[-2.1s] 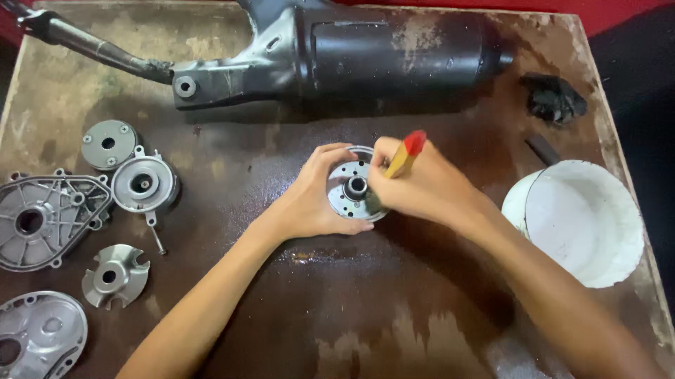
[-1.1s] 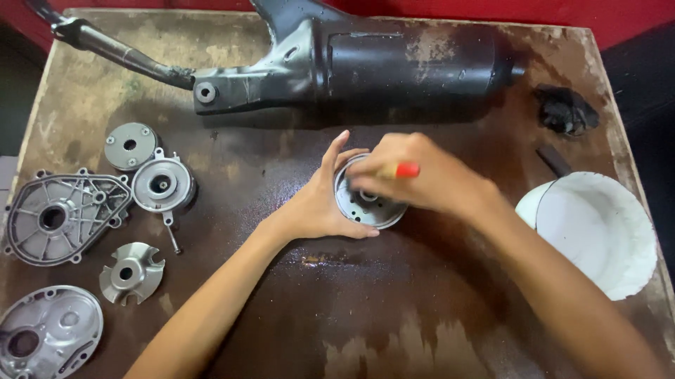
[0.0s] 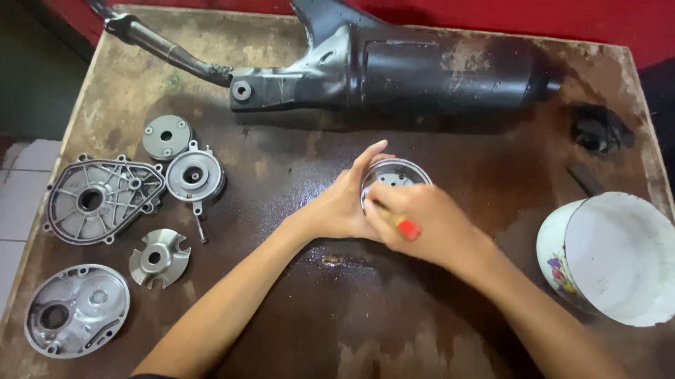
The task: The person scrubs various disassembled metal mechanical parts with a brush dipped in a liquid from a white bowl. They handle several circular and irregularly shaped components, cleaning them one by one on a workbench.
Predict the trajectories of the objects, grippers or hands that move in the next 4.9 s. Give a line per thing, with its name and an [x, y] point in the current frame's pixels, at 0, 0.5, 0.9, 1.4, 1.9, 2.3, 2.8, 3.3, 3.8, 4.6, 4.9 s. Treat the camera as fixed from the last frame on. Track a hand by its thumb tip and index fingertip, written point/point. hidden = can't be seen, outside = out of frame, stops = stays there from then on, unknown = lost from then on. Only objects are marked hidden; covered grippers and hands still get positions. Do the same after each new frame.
yellow paintbrush with red tip: [392, 218] [487, 188] [392, 181] [332, 176] [390, 217] outside outside [470, 195] [456, 201] [446, 226] [451, 217]
metal flywheel rotor drum: [398, 189] [389, 196] [335, 206] [268, 198] stops
small round metal housing with mounting ears: [194, 176] [194, 176] [194, 176] [194, 176] [197, 191] [320, 148] [446, 162] [402, 162] [397, 166] [401, 175] [400, 174]
left hand: [389, 237]/[381, 142] [388, 239]/[386, 153] [337, 250]/[341, 170] [245, 211]/[219, 154] [227, 209]/[185, 144] [340, 170]/[311, 103] [452, 159]/[456, 148] [372, 135]/[399, 125] [375, 137]/[401, 144] [375, 144]/[403, 154] [373, 143]/[401, 153]
right hand: [374, 211]/[375, 205] [459, 156]/[450, 148] [370, 150]/[363, 149] [303, 149]/[300, 147] [357, 187]/[345, 188] [662, 207]/[665, 201] [636, 221]/[626, 220] [443, 161]/[443, 155] [439, 173]/[435, 172] [415, 202]/[414, 197] [423, 191]/[424, 190]

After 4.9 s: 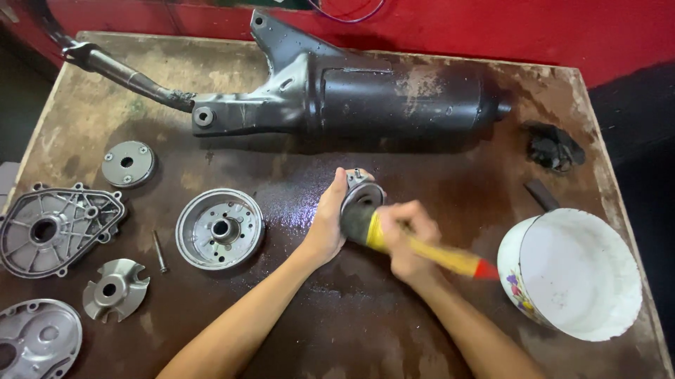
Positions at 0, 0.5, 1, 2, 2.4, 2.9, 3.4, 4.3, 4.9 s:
yellow paintbrush with red tip: [417, 245] [424, 236] [432, 233] [431, 234] [419, 253] [420, 248] [425, 241] [426, 225] [421, 235]
small round metal housing with mounting ears: [363, 203] [348, 196] [345, 195] [342, 198] [344, 202] [349, 198] [346, 199] [361, 204] [359, 204]
left hand: [337, 171]/[367, 180] [315, 163]/[355, 169] [311, 163]/[351, 169] [315, 162]/[353, 170] [319, 163]/[357, 172] [315, 162]/[355, 169] [313, 162]/[352, 171] [340, 170]/[369, 174] [344, 174]/[371, 178]
right hand: [388, 219]/[390, 218] [395, 212]/[390, 212] [402, 207]/[402, 207] [404, 208]/[403, 206] [391, 218]/[396, 214] [391, 216]/[398, 212] [393, 213]/[398, 211] [410, 194]/[410, 185] [399, 213]/[403, 203]

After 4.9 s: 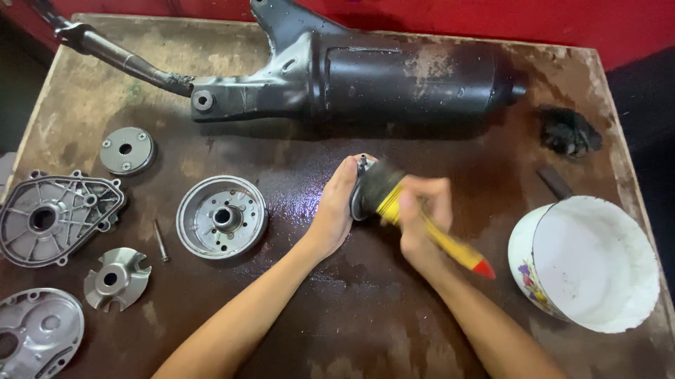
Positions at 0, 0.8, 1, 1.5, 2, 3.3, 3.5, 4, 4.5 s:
yellow paintbrush with red tip: [426, 223] [418, 235] [422, 222] [431, 216] [432, 217] [427, 218] [415, 235] [417, 232] [428, 226]
small round metal housing with mounting ears: [363, 188] [364, 191] [361, 188] [362, 187] [362, 188] [360, 187] [359, 185] [348, 180] [346, 179]
left hand: [347, 160]/[374, 164] [341, 157]/[373, 162] [339, 155]/[372, 162] [340, 154]/[374, 161] [339, 155]/[373, 160] [329, 153]/[366, 157] [325, 151]/[365, 158] [310, 149]/[354, 152] [304, 146]/[350, 152]
right hand: [403, 200]/[407, 190] [386, 211]/[388, 201] [398, 195]/[404, 184] [411, 184]/[412, 174] [410, 185]/[412, 177] [403, 191]/[401, 184] [377, 214]/[378, 207] [381, 209]/[383, 206] [394, 202]/[394, 199]

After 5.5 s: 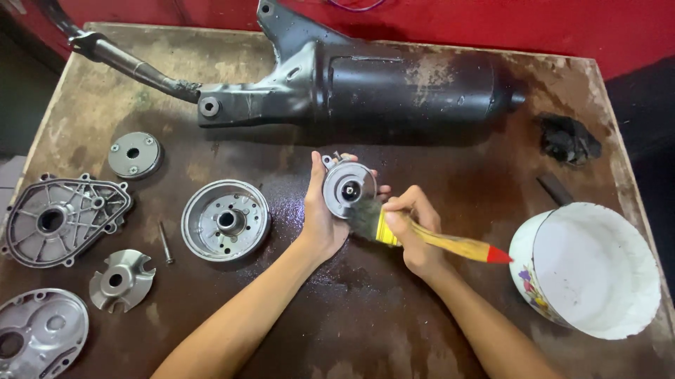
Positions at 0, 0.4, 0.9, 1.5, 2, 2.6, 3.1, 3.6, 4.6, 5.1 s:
yellow paintbrush with red tip: [427, 236] [439, 222] [439, 224] [440, 225] [443, 221] [428, 234] [430, 232] stops
right hand: [392, 215]/[392, 212] [410, 193]/[410, 190] [405, 199]/[406, 196] [409, 197]/[410, 194] [413, 194]/[410, 191] [392, 211]/[394, 208] [395, 212]/[397, 208] [396, 213]/[395, 210] [399, 210]/[399, 207] [399, 202]/[399, 200]

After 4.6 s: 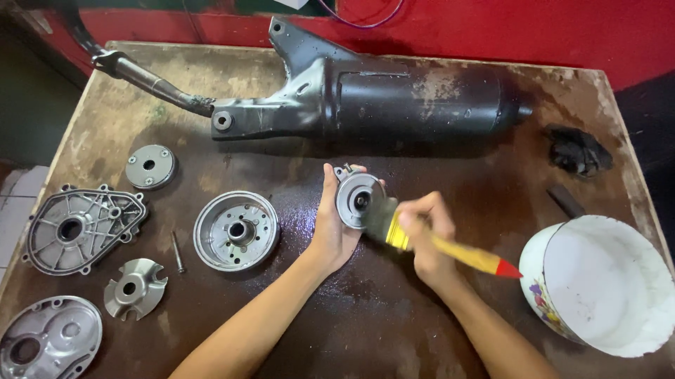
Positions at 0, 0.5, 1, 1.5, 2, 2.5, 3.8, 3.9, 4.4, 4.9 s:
yellow paintbrush with red tip: [439, 243] [440, 238] [443, 233] [439, 229] [441, 232] [435, 233] [438, 239] [447, 227] [443, 231] [438, 230]
right hand: [407, 218]/[407, 215] [407, 211]/[407, 208] [414, 203]/[413, 200] [413, 201]/[410, 197] [410, 205]/[407, 202] [402, 212]/[399, 211] [400, 217]/[401, 214] [420, 196]/[419, 192] [410, 206]/[409, 205] [404, 212]/[402, 210]

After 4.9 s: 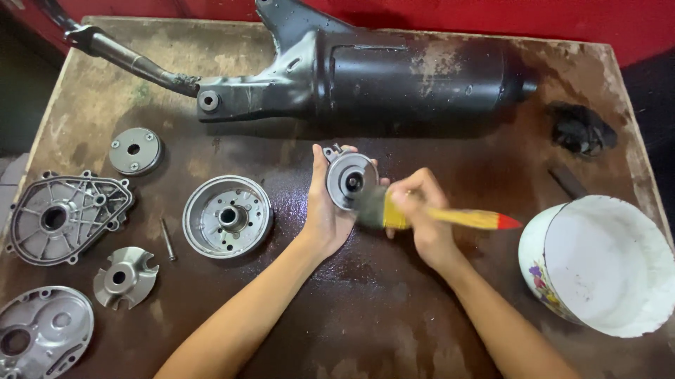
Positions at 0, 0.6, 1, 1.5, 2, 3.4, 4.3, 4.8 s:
yellow paintbrush with red tip: [435, 214] [443, 208] [429, 226] [436, 217] [432, 223] [423, 241] [441, 220] [439, 218]
small round metal housing with mounting ears: [351, 180] [354, 181] [353, 182] [353, 180] [371, 188] [363, 176] stops
left hand: [312, 149]/[354, 153] [315, 148]/[357, 154] [316, 149]/[357, 155] [313, 149]/[357, 153] [337, 159]/[375, 160] [346, 160]/[357, 142] [361, 167]/[355, 145] [341, 162]/[356, 132]
right hand: [399, 196]/[397, 194] [414, 180]/[413, 177] [394, 202]/[393, 198] [403, 188]/[402, 185] [405, 196]/[407, 186] [381, 222]/[382, 215] [416, 192]/[417, 183] [417, 189]/[413, 182]

